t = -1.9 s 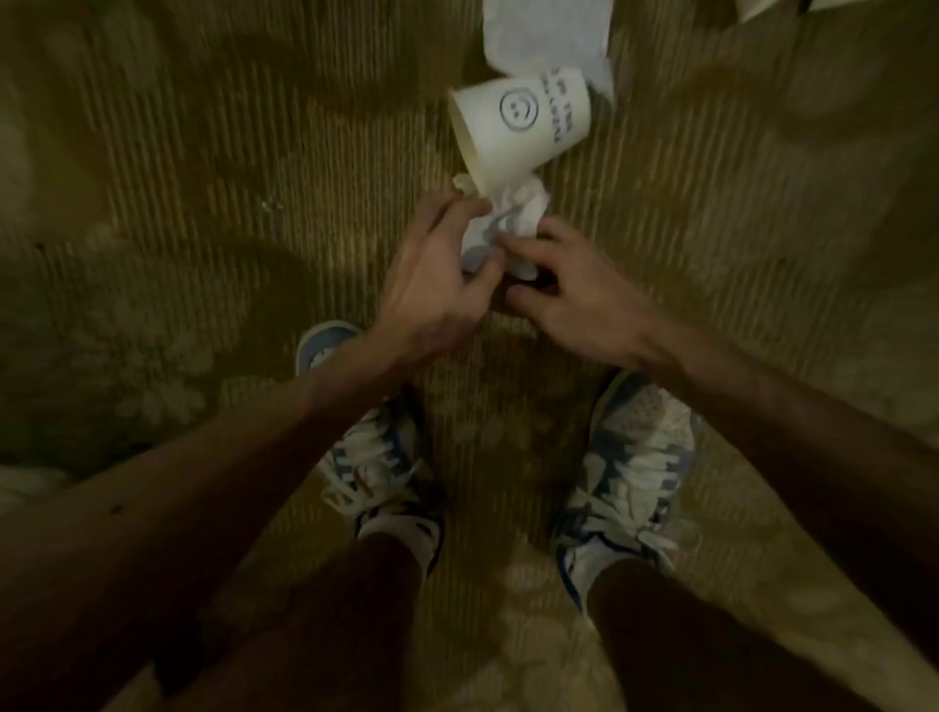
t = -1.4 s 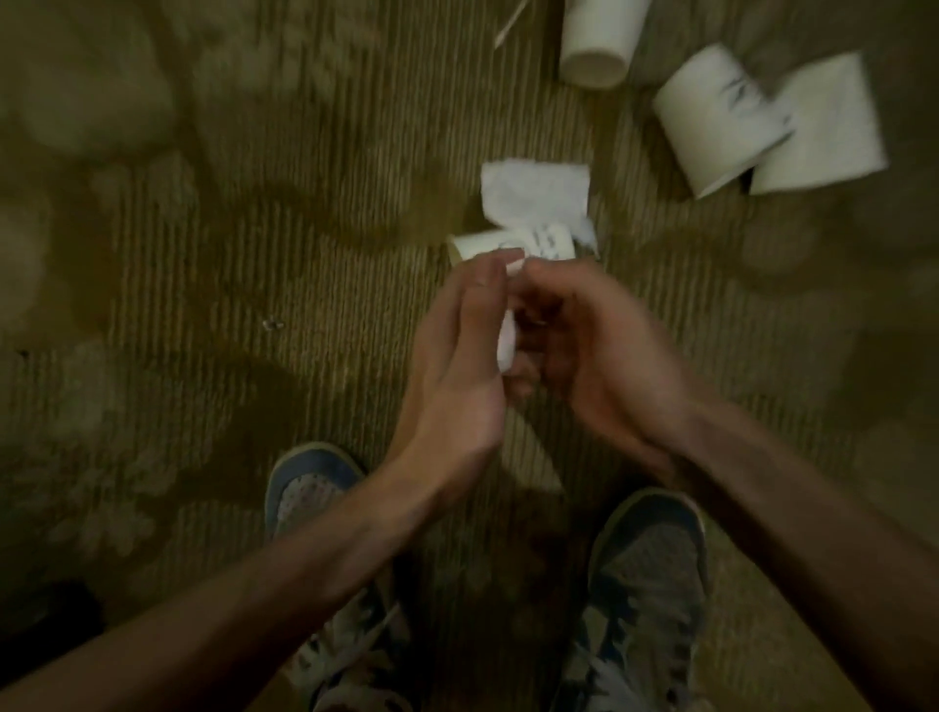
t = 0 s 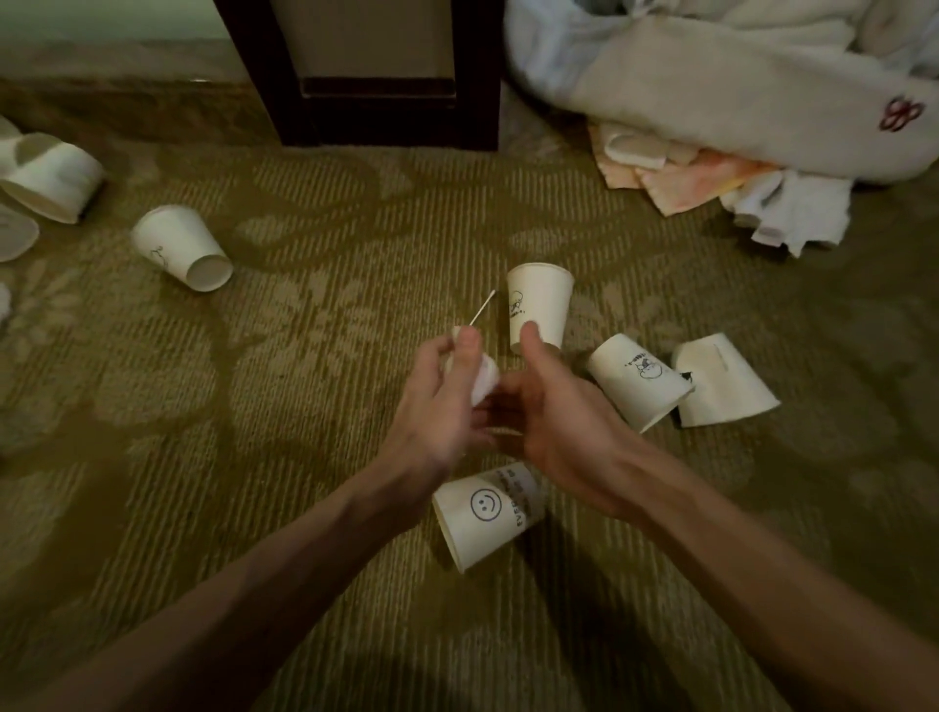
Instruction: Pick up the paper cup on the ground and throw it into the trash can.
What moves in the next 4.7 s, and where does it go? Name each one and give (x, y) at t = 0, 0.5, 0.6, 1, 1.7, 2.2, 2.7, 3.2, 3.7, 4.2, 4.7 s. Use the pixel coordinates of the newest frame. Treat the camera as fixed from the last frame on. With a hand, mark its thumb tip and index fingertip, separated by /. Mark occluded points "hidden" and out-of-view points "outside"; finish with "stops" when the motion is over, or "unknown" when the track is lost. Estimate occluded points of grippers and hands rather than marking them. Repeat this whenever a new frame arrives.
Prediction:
crumpled white tissue: (478, 374) (398, 349) (385, 355) (413, 386) (451, 406) (477, 384) (500, 364) (520, 345) hidden hidden hidden
flat white tissue piece: (483, 379) (399, 350) (386, 357) (414, 388) (451, 406) hidden hidden hidden hidden hidden hidden
cotton swab: (483, 307) (483, 307) (485, 307) (471, 315) (445, 441) hidden hidden hidden hidden hidden hidden
smiley paper cup: (489, 514) (489, 514) (489, 514) (489, 514) (489, 514) (575, 361) (647, 261) (636, 235) hidden hidden hidden
cartoon-print paper cup: (538, 304) (538, 304) (538, 304) (538, 304) (538, 304) (538, 304) (587, 307) (560, 275) hidden hidden hidden
left hand: (464, 328)/(487, 346) (409, 340)/(428, 332) (410, 330)/(429, 346) (404, 348)/(421, 346) (437, 340)/(469, 379) (495, 295)/(491, 351) (576, 270)/(578, 308) (580, 239)/(541, 273) unknown
right hand: (516, 328)/(451, 389) (459, 315)/(459, 301) (457, 322)/(462, 315) (470, 330)/(475, 315) (450, 462)/(457, 433) (551, 408)/(581, 354) (622, 283)/(625, 301) (604, 260)/(588, 276) unknown

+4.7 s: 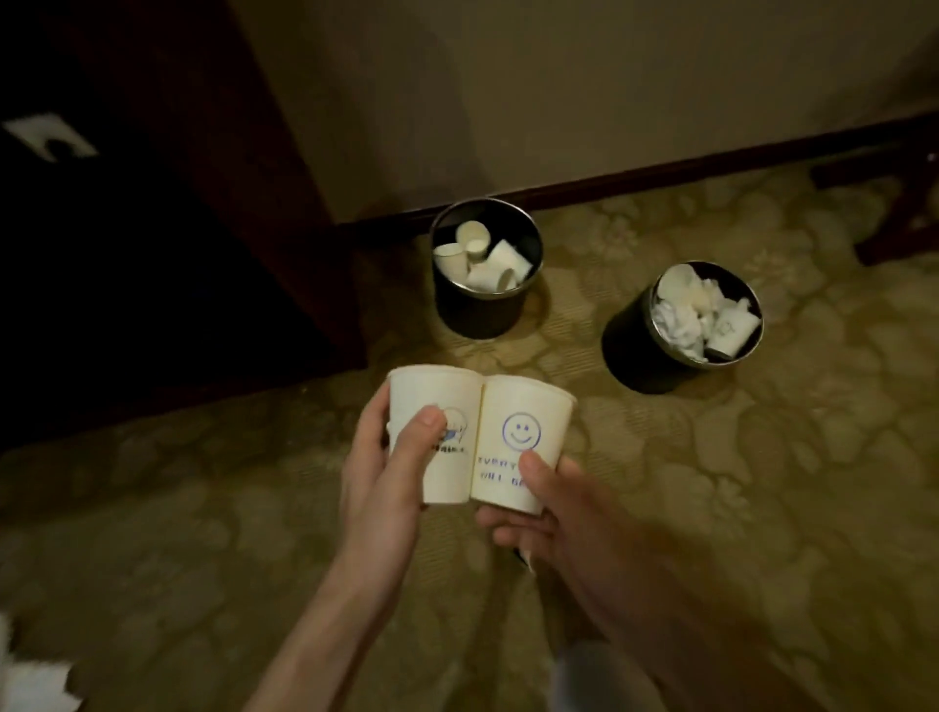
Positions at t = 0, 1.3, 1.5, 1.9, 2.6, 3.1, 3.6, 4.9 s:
smiley paper cup: (519, 442) (513, 254) stops
cartoon-print paper cup: (434, 433) (474, 250) stops
left hand: (437, 423)/(413, 377) (480, 240)/(473, 237) (476, 253)/(480, 265) (311, 658)/(288, 647) outside outside outside unknown
right hand: (504, 452)/(501, 451) (512, 274)/(519, 264) (499, 310)/(505, 301) (353, 653)/(349, 610) outside outside outside unknown

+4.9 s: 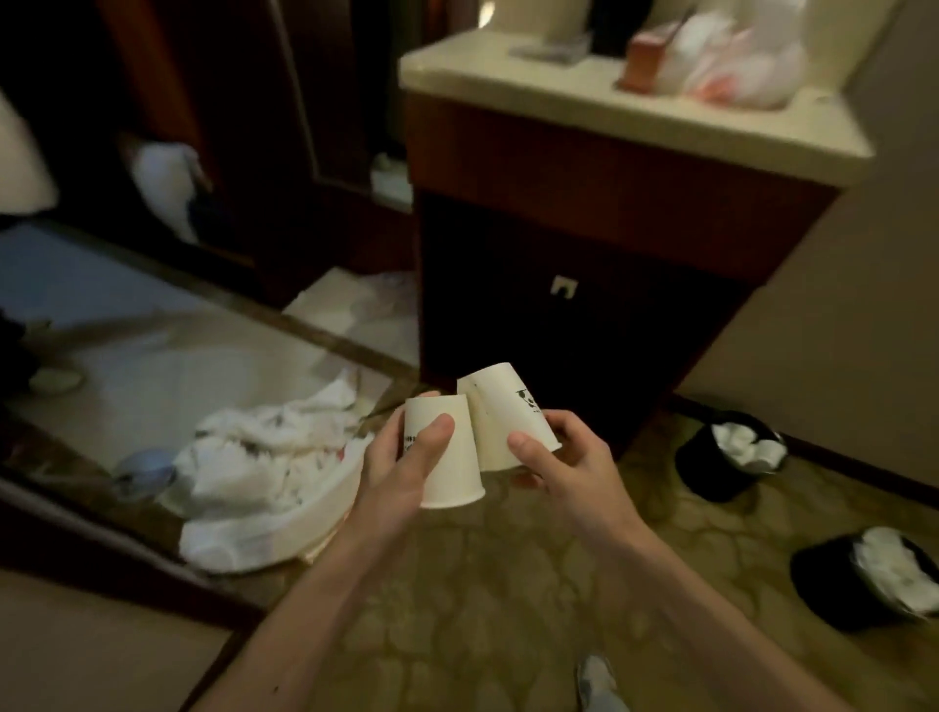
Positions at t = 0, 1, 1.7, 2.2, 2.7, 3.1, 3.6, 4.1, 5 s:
cartoon-print paper cup: (443, 451) outside outside (885, 356) (775, 414) (761, 425) stops
flattened panda paper cup: (506, 415) outside outside (917, 386) (838, 442) (813, 444) (781, 440) (750, 427) (776, 404)
left hand: (454, 425)/(448, 404) outside outside (902, 359)/(869, 350) (778, 420)/(771, 407) (757, 427)/(762, 417) (759, 421)/(757, 414) (749, 431)/(750, 421) (773, 394)/(766, 393)
right hand: (510, 441)/(518, 418) outside outside (912, 395)/(908, 383) (846, 448)/(835, 446) (814, 450)/(812, 441) (784, 443)/(787, 443) (752, 433)/(755, 431) (790, 417)/(794, 419)

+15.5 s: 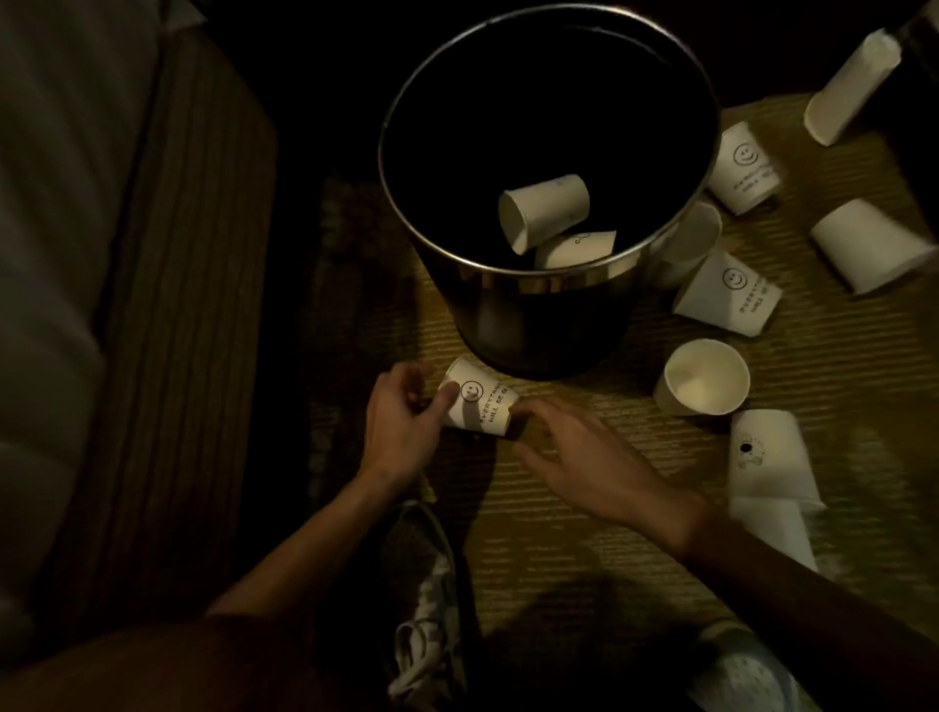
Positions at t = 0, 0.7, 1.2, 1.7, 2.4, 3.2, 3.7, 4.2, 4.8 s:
smiley paper cup: (478, 398) (599, 423) (790, 413) (808, 448) outside outside outside outside hidden
smiley paper cup: (703, 379) (703, 379) (703, 379) (705, 434) outside (905, 466) (853, 292) outside hidden
paper cup with dark spot print: (772, 458) (772, 458) (772, 458) (772, 458) (772, 458) (793, 435) outside outside hidden
left hand: (455, 385)/(436, 378) (609, 459)/(598, 437) (713, 391)/(741, 365) (723, 421)/(715, 422) (811, 375)/(829, 341) (833, 419)/(810, 385) outside outside (512, 144)/(524, 96)
right hand: (512, 439)/(504, 402) (569, 468)/(614, 375) (747, 428)/(785, 389) (796, 444)/(782, 421) outside outside unknown

